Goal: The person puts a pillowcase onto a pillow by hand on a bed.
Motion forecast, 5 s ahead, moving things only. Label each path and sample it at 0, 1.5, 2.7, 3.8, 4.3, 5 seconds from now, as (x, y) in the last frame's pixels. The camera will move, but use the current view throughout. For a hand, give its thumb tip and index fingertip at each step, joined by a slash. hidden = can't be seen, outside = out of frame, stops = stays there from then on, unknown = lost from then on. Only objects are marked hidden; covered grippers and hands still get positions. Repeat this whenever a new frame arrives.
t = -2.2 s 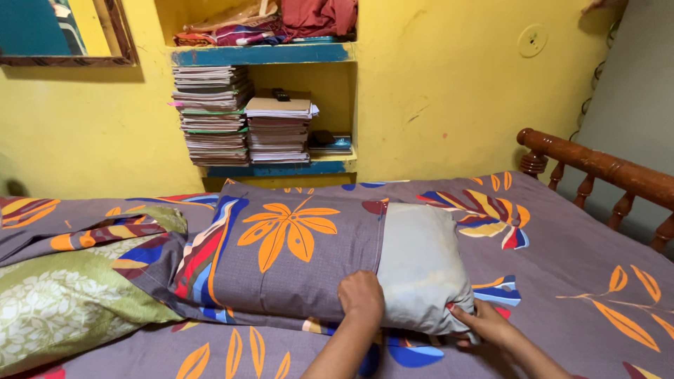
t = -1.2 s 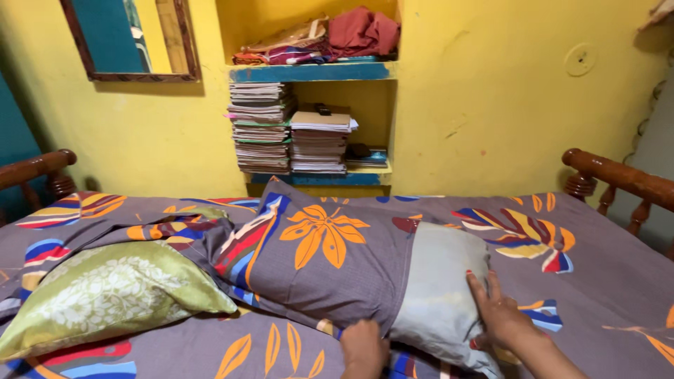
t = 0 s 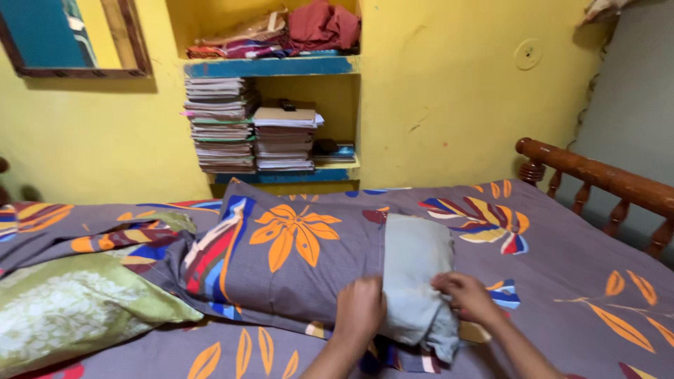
purple floral pillowcase: (290, 258) (290, 259) (295, 238) (333, 269) (359, 230) (324, 267)
light grey pillow: (417, 279) (417, 281) (430, 215) (470, 285) (484, 257) (451, 254)
left hand: (374, 296)/(374, 296) (392, 258)/(363, 248) (351, 202)/(348, 215) (258, 300)/(263, 311) (270, 244)/(270, 254) (159, 306)/(146, 298)
right hand: (442, 285)/(439, 284) (446, 284)/(460, 301) (469, 192)/(478, 214) (516, 301)/(513, 321) (501, 288)/(507, 281) (454, 271)/(476, 287)

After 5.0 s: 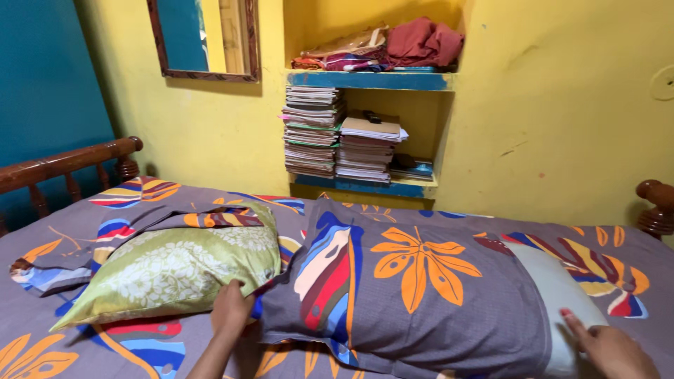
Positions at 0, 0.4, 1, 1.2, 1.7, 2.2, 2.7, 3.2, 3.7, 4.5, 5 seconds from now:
purple floral pillowcase: (411, 290) (408, 288) (423, 297) (424, 296) (401, 278) (396, 307) (401, 303) (402, 300) (384, 276) (333, 246) (372, 237)
light grey pillow: (558, 305) (563, 299) (571, 314) (580, 316) (553, 275) (557, 331) (570, 327) (574, 329) (538, 252) (459, 188) (538, 222)
left hand: (254, 293)/(244, 283) (243, 305)/(236, 307) (298, 270)/(291, 266) (350, 298)/(331, 274) (405, 265)/(410, 252) (463, 339)/(445, 288) (469, 330)/(440, 277) (474, 327)/(443, 278) (401, 241)/(387, 215) (387, 94)/(383, 102) (432, 89)/(424, 96)
right hand: (561, 326)/(588, 351) (531, 341)/(564, 355) (577, 328)/(609, 347) (607, 327)/(629, 350) (595, 281)/(607, 288) (577, 340)/(589, 339) (517, 313)/(539, 296) (613, 338)/(596, 357) (583, 250)/(580, 243) (547, 288)/(541, 257) (578, 204)/(619, 187)

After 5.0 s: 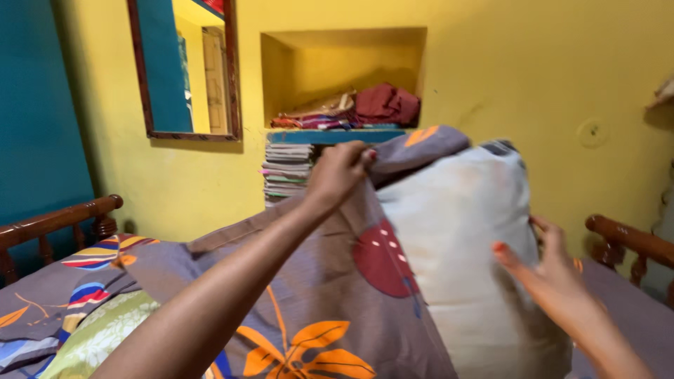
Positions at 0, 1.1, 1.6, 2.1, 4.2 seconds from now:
purple floral pillowcase: (326, 290) (369, 320) (384, 330) (373, 336) (373, 324)
light grey pillow: (479, 263) hidden (553, 346) (572, 332) hidden
left hand: (368, 152)/(364, 157) (503, 251)/(481, 237) (417, 240)/(413, 243) (317, 248)/(315, 231) (203, 378)/outside

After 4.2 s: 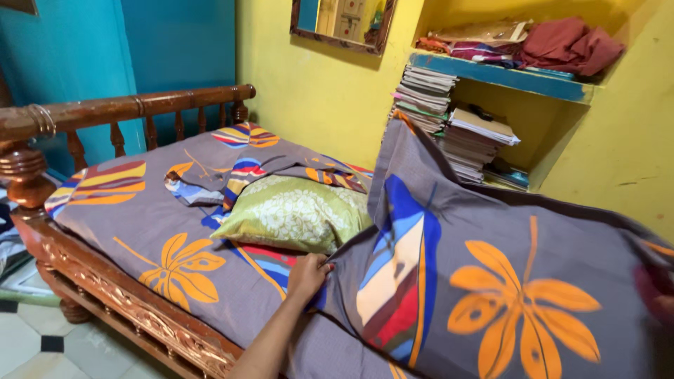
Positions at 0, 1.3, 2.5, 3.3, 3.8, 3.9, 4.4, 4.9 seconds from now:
purple floral pillowcase: (500, 290) (469, 285) (475, 288) (475, 288) (467, 295) (466, 296) (461, 298) (453, 293)
light grey pillow: hidden (647, 352) (661, 372) (661, 372) (661, 372) (661, 372) outside outside
left hand: (331, 267)/(327, 267) (307, 275)/(301, 274) (296, 249)/(295, 248) (412, 280)/(413, 264) (402, 305)/(402, 277) (401, 304)/(402, 278) (389, 303)/(389, 277) (380, 294)/(377, 274)
right hand: (612, 306)/(630, 269) (584, 362)/(630, 377) (639, 365)/(660, 378) outside (539, 321)/(555, 315) (532, 333)/(554, 315) (545, 375)/(552, 340) (555, 359)/(561, 342)

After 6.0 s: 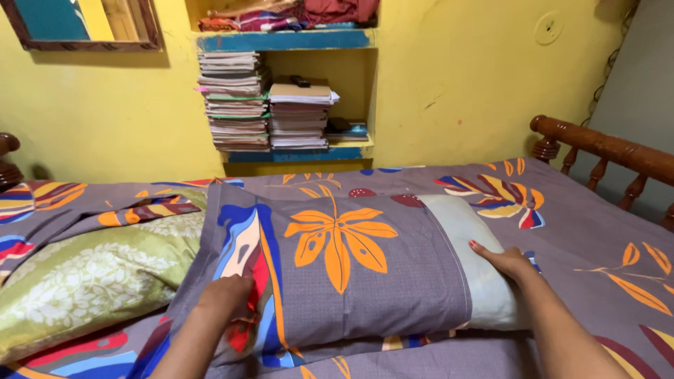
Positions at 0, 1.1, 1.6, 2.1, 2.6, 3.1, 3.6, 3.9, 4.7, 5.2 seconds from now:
purple floral pillowcase: (326, 268) (330, 258) (332, 246) (331, 253) (322, 257) (322, 257) (322, 257) (328, 258) (331, 265) (333, 266)
light grey pillow: (479, 263) (431, 214) (431, 214) (431, 214) (431, 214) (431, 214) (431, 214) (431, 214) (470, 248) (474, 263)
left hand: (252, 324)/(244, 293) (313, 226)/(289, 214) (294, 216)/(275, 210) (292, 222)/(277, 211) (279, 249)/(258, 238) (278, 249)/(257, 236) (276, 248)/(256, 235) (279, 247)/(257, 232) (274, 249)/(262, 235) (270, 253)/(258, 237)
right hand: (472, 247)/(501, 263) (334, 225)/(341, 211) (352, 201)/(360, 209) (399, 207)/(410, 195) (406, 225)/(416, 210) (417, 225)/(420, 226) (416, 226)/(419, 225) (430, 226)/(449, 224) (433, 225)/(443, 240) (483, 248)/(486, 268)

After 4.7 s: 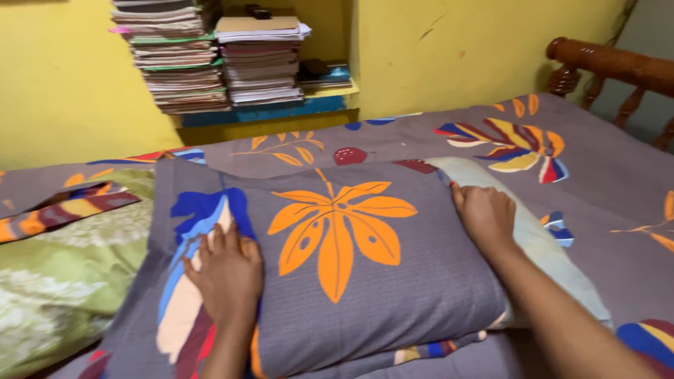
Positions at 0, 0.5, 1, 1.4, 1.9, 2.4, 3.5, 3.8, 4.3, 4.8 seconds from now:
purple floral pillowcase: (321, 263) (325, 259) (311, 262) (320, 252) (323, 251) (291, 240) (296, 250) (315, 251) (350, 247) (350, 247)
light grey pillow: (527, 237) (518, 244) (506, 236) (524, 235) outside (555, 169) (515, 210) (521, 218) stops
left hand: (247, 240)/(230, 221) (240, 249)/(222, 228) (333, 295)/(330, 288) (432, 300)/(439, 237) (533, 292)/(599, 200) (495, 195)/(523, 136) (488, 212)/(473, 187) (275, 217)/(251, 200) (250, 225)/(222, 217) (118, 328)/(94, 270)
right hand: (453, 187)/(465, 205) (517, 211)/(515, 232) (530, 211)/(512, 221) (555, 208)/(515, 221) (657, 166)/(547, 144) (508, 214)/(500, 205) (565, 215)/(563, 215) (601, 202)/(605, 198) (317, 241)/(322, 214) (357, 182)/(367, 161)

